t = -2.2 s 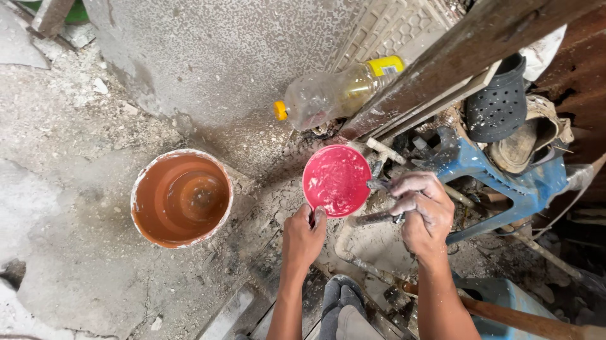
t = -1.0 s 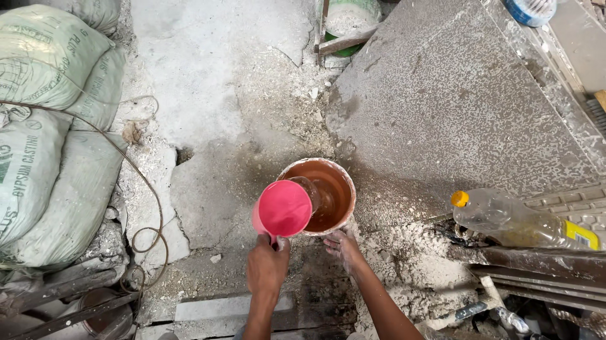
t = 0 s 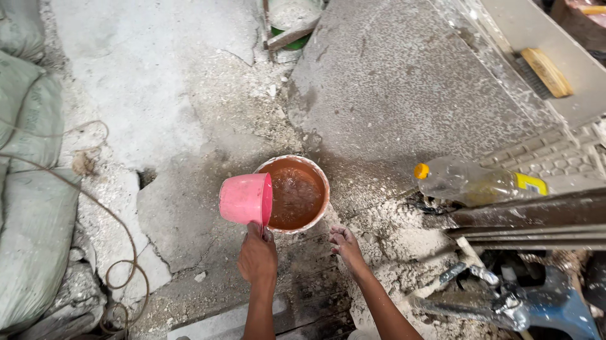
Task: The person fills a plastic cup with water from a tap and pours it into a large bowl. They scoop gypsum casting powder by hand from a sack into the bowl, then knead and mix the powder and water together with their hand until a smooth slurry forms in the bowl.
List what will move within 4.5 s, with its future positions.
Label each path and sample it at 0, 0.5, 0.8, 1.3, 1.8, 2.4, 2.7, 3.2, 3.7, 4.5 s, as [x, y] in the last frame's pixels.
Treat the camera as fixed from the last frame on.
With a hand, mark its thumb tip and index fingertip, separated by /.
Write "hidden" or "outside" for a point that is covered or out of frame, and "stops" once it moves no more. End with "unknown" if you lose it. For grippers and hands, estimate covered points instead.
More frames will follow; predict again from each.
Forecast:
pink plastic cup: [246, 199] [272, 198] [383, 223] [450, 270] [439, 269] [428, 267] [425, 269] [423, 267] [418, 263] [410, 256]
left hand: [266, 232]/[257, 232] [285, 232]/[278, 227] [355, 251]/[349, 252] [420, 293]/[408, 282] [414, 291]/[399, 287] [403, 289]/[390, 290] [400, 287]/[387, 286] [398, 285]/[383, 286] [395, 284]/[379, 282] [388, 273]/[374, 277]
right hand: [335, 232]/[330, 228] [421, 315]/[409, 300] outside/[553, 321] [511, 265]/[521, 250] [520, 282]/[513, 264] [523, 303]/[511, 274] [524, 306]/[510, 276] [523, 305]/[508, 275] [521, 303]/[506, 273] [515, 300]/[501, 269]

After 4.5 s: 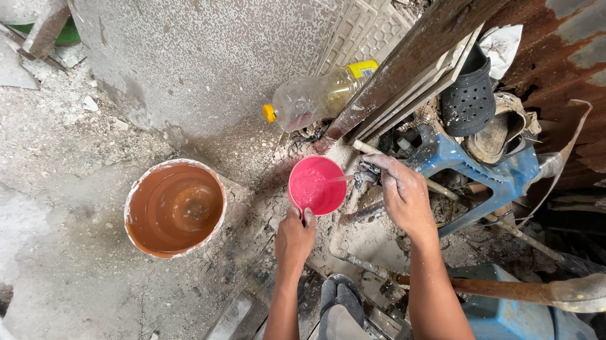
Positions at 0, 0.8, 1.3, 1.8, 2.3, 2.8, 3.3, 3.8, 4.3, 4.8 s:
metal tap handle: [371, 168] [370, 167] [370, 169] [370, 170] [371, 170] [371, 170] [371, 172] [378, 177] stops
right hand: [390, 175]/[369, 158] [388, 175]/[368, 156] [389, 176]/[368, 158] [390, 177]/[370, 160] [390, 176]/[369, 160] [391, 177]/[370, 162] [392, 180]/[369, 167] [390, 188]/[374, 194] [385, 196]/[375, 197] [370, 190]/[364, 179]

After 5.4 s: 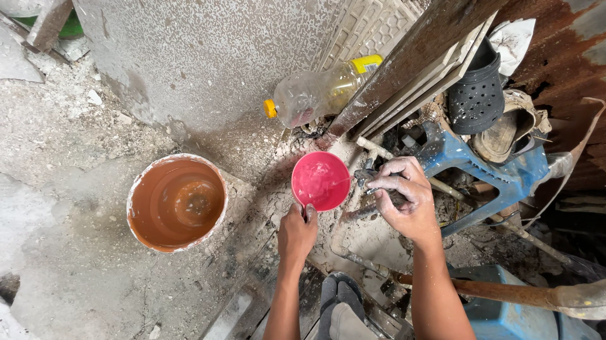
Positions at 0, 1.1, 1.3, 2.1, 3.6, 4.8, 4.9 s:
pink plastic cup: [321, 181] [109, 222] [112, 215] outside outside hidden hidden
large orange bowl: [177, 202] [177, 202] [177, 202] [177, 202] outside hidden hidden
metal tap handle: [382, 179] [381, 164] [381, 164] [381, 164] hidden hidden hidden
left hand: [310, 207]/[307, 217] [150, 233]/[140, 238] [149, 236]/[137, 233] outside outside unknown
right hand: [378, 192]/[373, 187] [214, 226]/[213, 213] [225, 215]/[219, 206] [337, 212]/[324, 210] outside/[59, 306] unknown

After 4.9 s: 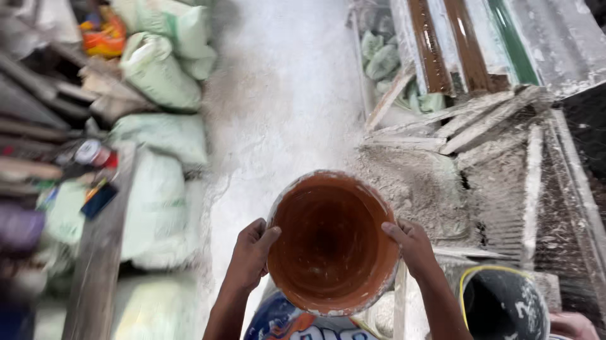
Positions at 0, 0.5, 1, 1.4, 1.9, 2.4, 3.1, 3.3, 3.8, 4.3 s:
large orange bowl: [331, 243] [320, 38] outside outside outside outside outside outside outside outside
left hand: [277, 226]/[271, 240] [279, 14]/[274, 24] outside outside outside outside outside outside outside outside
right hand: [386, 229]/[379, 232] [370, 46]/[364, 55] outside outside outside outside outside outside outside outside

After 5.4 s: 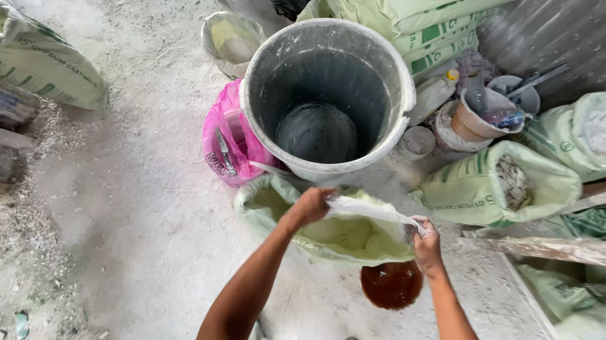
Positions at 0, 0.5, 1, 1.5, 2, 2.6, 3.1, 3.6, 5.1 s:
green sack of gypsum powder: [355, 231] [345, 228] [347, 229] [342, 232] [341, 237] [351, 226] [346, 233] [345, 239] [341, 245]
left hand: [331, 207]/[340, 198] [334, 180]/[343, 182] [341, 204]/[339, 180] [342, 188]/[340, 179] [306, 302]/[314, 286] [314, 225]/[318, 215] [305, 247]/[309, 244] [300, 250]/[310, 246] [313, 217]/[300, 212]
right hand: [411, 224]/[410, 218] [380, 226]/[390, 208] [376, 212]/[381, 203] [367, 212]/[376, 203] [396, 161]/[408, 165] [398, 224]/[389, 218] [393, 244]/[401, 243] [395, 236]/[391, 228] [374, 274]/[388, 269]

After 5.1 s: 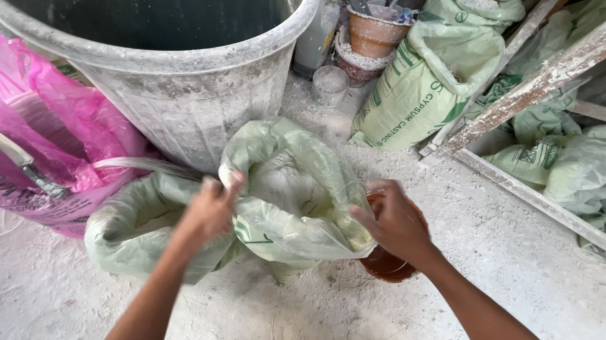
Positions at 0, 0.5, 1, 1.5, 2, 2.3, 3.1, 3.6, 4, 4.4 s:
left hand: [235, 177]/[215, 191] [257, 178]/[267, 179] [203, 210]/[215, 207] [271, 124]/[274, 144] [231, 153]/[217, 147] [274, 180]/[272, 184] [270, 213]/[249, 164] [260, 207]/[259, 169] [261, 216]/[265, 181] [255, 203]/[253, 172]
right hand: [357, 210]/[369, 195] [323, 177]/[308, 187] [382, 152]/[372, 155] [291, 158]/[312, 156] [340, 156]/[345, 151] [309, 240]/[333, 249] [276, 191]/[285, 170] [298, 202]/[302, 186] [289, 236]/[298, 220] [281, 189]/[285, 178]

